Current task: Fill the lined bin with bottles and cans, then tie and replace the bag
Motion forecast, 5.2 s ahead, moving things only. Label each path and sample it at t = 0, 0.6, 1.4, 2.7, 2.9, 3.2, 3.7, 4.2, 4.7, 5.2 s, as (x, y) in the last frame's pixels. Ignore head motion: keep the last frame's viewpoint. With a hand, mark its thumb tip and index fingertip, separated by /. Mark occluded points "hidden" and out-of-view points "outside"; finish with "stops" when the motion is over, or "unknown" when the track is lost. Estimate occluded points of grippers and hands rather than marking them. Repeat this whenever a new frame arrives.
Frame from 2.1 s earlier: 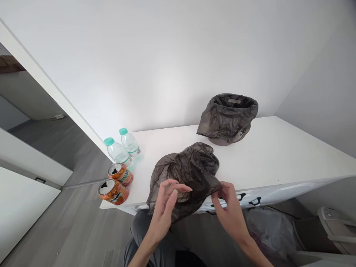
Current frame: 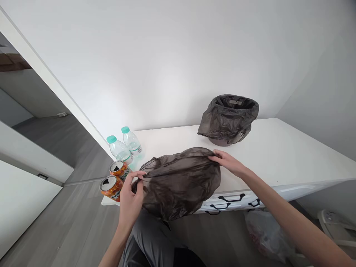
loose black trash bag: (179, 182) (194, 178) (221, 198) (185, 171) (192, 172) (193, 164) (193, 169) (193, 171) (188, 176) (189, 176)
left hand: (143, 180)/(145, 176) (157, 158)/(162, 152) (182, 156)/(175, 155) (157, 201)/(174, 188) (159, 186)/(178, 175) (189, 160)/(200, 143) (185, 160)/(185, 152) (194, 172)/(194, 161) (193, 187)/(202, 180) (188, 172)/(192, 163)
right hand: (207, 157)/(212, 160) (221, 165)/(231, 161) (249, 151)/(251, 145) (218, 193)/(208, 175) (225, 191)/(214, 181) (222, 175)/(220, 178) (224, 178)/(221, 174) (230, 188)/(228, 182) (196, 156)/(191, 156) (200, 154)/(199, 152)

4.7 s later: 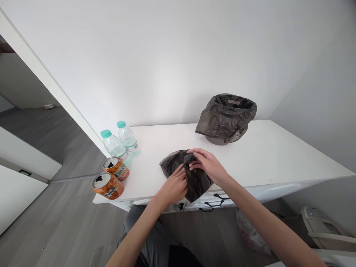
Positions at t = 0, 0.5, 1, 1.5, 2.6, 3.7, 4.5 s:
loose black trash bag: (187, 174) (188, 174) (189, 175) (186, 171) (187, 173) (227, 162) (245, 160)
left hand: (190, 186)/(199, 178) (185, 171)/(189, 161) (186, 184)/(194, 172) (176, 182)/(184, 169) (176, 181)/(179, 168) (163, 175)/(163, 167) (162, 176)/(163, 168)
right hand: (195, 154)/(190, 153) (199, 152)/(197, 150) (203, 183)/(196, 183) (191, 176)/(188, 165) (181, 178)/(178, 165) (219, 164)/(224, 152) (209, 174)/(211, 160)

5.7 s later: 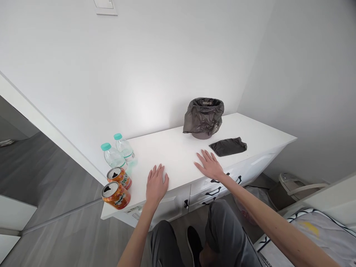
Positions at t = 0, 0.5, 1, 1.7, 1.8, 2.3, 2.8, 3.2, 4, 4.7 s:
small mauve bin: (204, 122) (204, 122) (204, 122) (204, 122) (204, 122) (204, 122) (204, 122) (200, 120) (181, 141) (180, 144)
black bin liner: (204, 116) (204, 116) (204, 116) (204, 116) (204, 116) (204, 116) (204, 116) (199, 116) (178, 135) (180, 137)
left hand: (166, 175)/(165, 168) (167, 173)/(165, 165) (166, 171)/(163, 165) (165, 173)/(163, 166) (165, 173)/(164, 166) (165, 173)/(164, 165) (163, 173)/(164, 165) (162, 175)/(164, 167) (162, 176)/(163, 169) (119, 161)/(117, 148)
right hand: (195, 164)/(197, 154) (196, 162)/(198, 152) (196, 161)/(197, 151) (195, 162)/(195, 153) (195, 161)/(196, 153) (196, 161)/(195, 152) (198, 123)/(195, 111) (198, 112)/(199, 108) (184, 135)/(181, 127) (210, 168)/(212, 170)

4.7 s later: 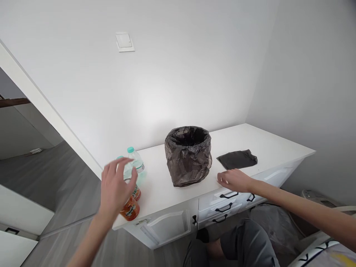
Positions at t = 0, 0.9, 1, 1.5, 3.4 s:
clear bottle with teal cap: (136, 161) (168, 117) (177, 121) (182, 140) hidden
clear bottle with teal cap: (127, 171) (127, 171) (127, 171) (127, 171) (186, 132)
left hand: (134, 173)/(133, 162) (163, 109)/(161, 103) (173, 108)/(172, 104) (188, 133)/(185, 131) (192, 122)/(187, 118)
right hand: (219, 182)/(222, 184) (216, 167)/(219, 174) stops

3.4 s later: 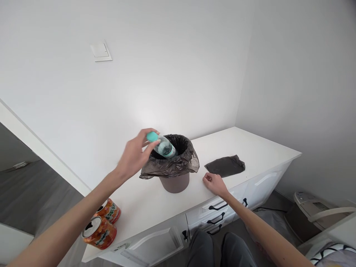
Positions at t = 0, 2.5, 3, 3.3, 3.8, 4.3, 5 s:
clear bottle with teal cap: (163, 146) (173, 156) stops
orange drink can: (100, 232) (100, 232) (107, 229) (136, 192) (170, 148) stops
left hand: (159, 140)/(157, 134) (119, 192)/(115, 174) (114, 220)/(114, 208) unknown

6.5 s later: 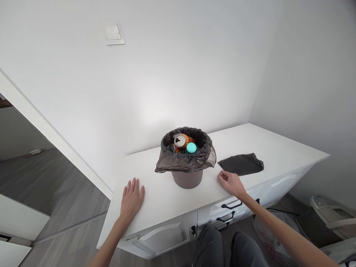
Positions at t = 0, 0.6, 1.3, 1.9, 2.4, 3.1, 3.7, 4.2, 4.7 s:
black bin liner: (186, 154) (186, 154) (186, 154) (186, 154) (186, 154) (186, 154) (185, 155) (174, 164) (174, 161)
left hand: (143, 188)/(138, 180) (143, 188)/(138, 180) (142, 188)/(138, 180) (143, 188)/(138, 180) (143, 188)/(138, 180) (144, 195)/(140, 185) (157, 214)/(159, 211) (139, 182)/(151, 184) (138, 160)/(135, 161)
right hand: (219, 177)/(222, 182) (219, 177)/(222, 182) (219, 177)/(222, 182) (219, 177)/(222, 182) (219, 177)/(222, 182) (213, 168)/(212, 176) (201, 149)/(205, 147) (195, 160)/(197, 156) (198, 157)/(202, 158)

